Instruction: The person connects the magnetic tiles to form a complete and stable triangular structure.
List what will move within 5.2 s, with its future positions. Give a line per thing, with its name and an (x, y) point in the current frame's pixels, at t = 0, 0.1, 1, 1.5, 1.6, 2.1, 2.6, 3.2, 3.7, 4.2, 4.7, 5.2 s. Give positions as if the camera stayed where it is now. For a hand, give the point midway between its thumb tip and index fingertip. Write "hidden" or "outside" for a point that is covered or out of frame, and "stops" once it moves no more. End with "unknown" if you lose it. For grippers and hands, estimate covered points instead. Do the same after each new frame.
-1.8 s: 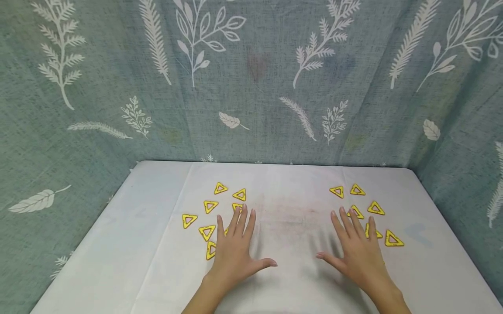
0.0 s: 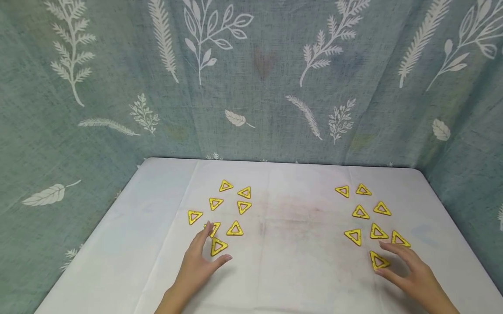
yellow and red triangular magnetic tile: (218, 247) (218, 247) (219, 247) (221, 250) (221, 250) (235, 254) (246, 254) (256, 255) (269, 253) (283, 251) (287, 250) (287, 250)
yellow and red triangular magnetic tile: (379, 261) (379, 261) (378, 260) (371, 268) (369, 268) (354, 266) (340, 262) (326, 258) (314, 255) (304, 251) stops
left hand: (213, 238) (212, 239) (213, 244) (214, 248) (215, 248) (229, 252) (240, 253) (251, 254) (263, 252) (277, 250) stops
right hand: (366, 257) (366, 257) (359, 261) (352, 267) (351, 267) (335, 265) (323, 262) (309, 259) (298, 256) (289, 252) (286, 250) (290, 249)

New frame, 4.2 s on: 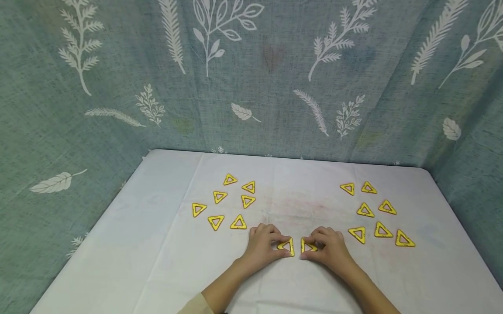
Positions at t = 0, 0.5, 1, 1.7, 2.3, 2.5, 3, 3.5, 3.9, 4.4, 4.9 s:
yellow and red triangular magnetic tile: (358, 234) (358, 234) (358, 234) (358, 235) (358, 233) (358, 233) (348, 236) (335, 242) (327, 244) (323, 244) (316, 246)
right hand: (292, 248) (290, 246) (294, 245) (336, 233) (349, 230) (349, 231) (338, 234) (324, 241) (316, 243) (311, 243) (305, 245)

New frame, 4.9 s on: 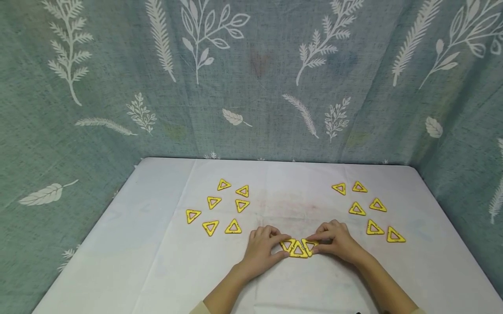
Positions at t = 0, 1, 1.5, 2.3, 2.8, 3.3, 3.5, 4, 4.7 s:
yellow and red triangular magnetic tile: (395, 235) (395, 235) (395, 235) (395, 235) (395, 235) (394, 235) (393, 236) (391, 246) (376, 251)
right hand: (298, 245) (306, 239) (322, 240) (357, 241) (382, 235) (382, 235) (383, 235) (383, 244) (366, 249)

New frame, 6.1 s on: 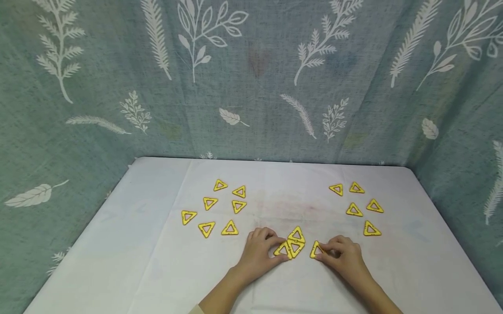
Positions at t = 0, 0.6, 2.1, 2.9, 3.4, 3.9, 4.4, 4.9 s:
yellow and red triangular magnetic tile: (284, 250) (283, 251) (287, 267) (284, 266) (286, 266) (286, 265) (289, 266) (289, 269)
yellow and red triangular magnetic tile: (297, 235) (293, 232) (285, 243) (284, 241) (287, 245) stops
yellow and red triangular magnetic tile: (317, 251) (304, 251) (304, 253) (300, 250) (296, 247) stops
right hand: (307, 250) (296, 251) (296, 255) (290, 250) (287, 250) (284, 250) (282, 255) (279, 262)

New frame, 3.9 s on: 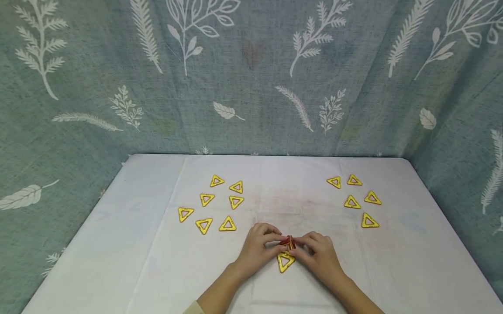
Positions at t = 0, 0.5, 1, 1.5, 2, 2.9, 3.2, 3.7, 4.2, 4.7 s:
yellow and red triangular magnetic tile: (284, 261) (287, 262) (288, 264) (289, 257) (295, 255) (299, 249) (297, 248) (297, 246) stops
right hand: (282, 246) (280, 250) (277, 258) (279, 253) (285, 252) (288, 249) (288, 248) (284, 247) stops

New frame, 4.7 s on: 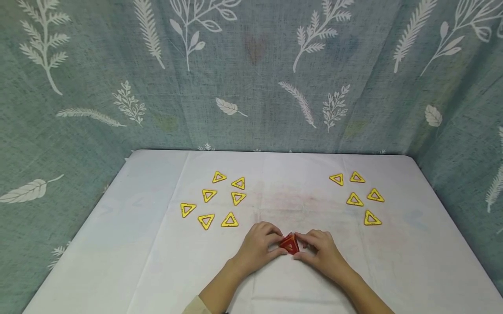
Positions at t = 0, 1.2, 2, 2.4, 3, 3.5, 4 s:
yellow and red triangular magnetic tile: (295, 243) (293, 212) (294, 190) (293, 182) (292, 172) (293, 167) (293, 167)
yellow and red triangular magnetic tile: (290, 247) (291, 215) (291, 193) (291, 184) (290, 174) (290, 170) (290, 170)
yellow and red triangular magnetic tile: (289, 245) (290, 214) (290, 191) (291, 182) (290, 173) (290, 168) (290, 168)
yellow and red triangular magnetic tile: (288, 238) (288, 210) (289, 188) (289, 180) (289, 170) (289, 166) (289, 166)
left hand: (276, 245) (277, 215) (277, 193) (274, 184) (274, 175) (274, 171) (275, 180)
right hand: (284, 245) (286, 216) (286, 194) (286, 185) (286, 176) (287, 171) (289, 181)

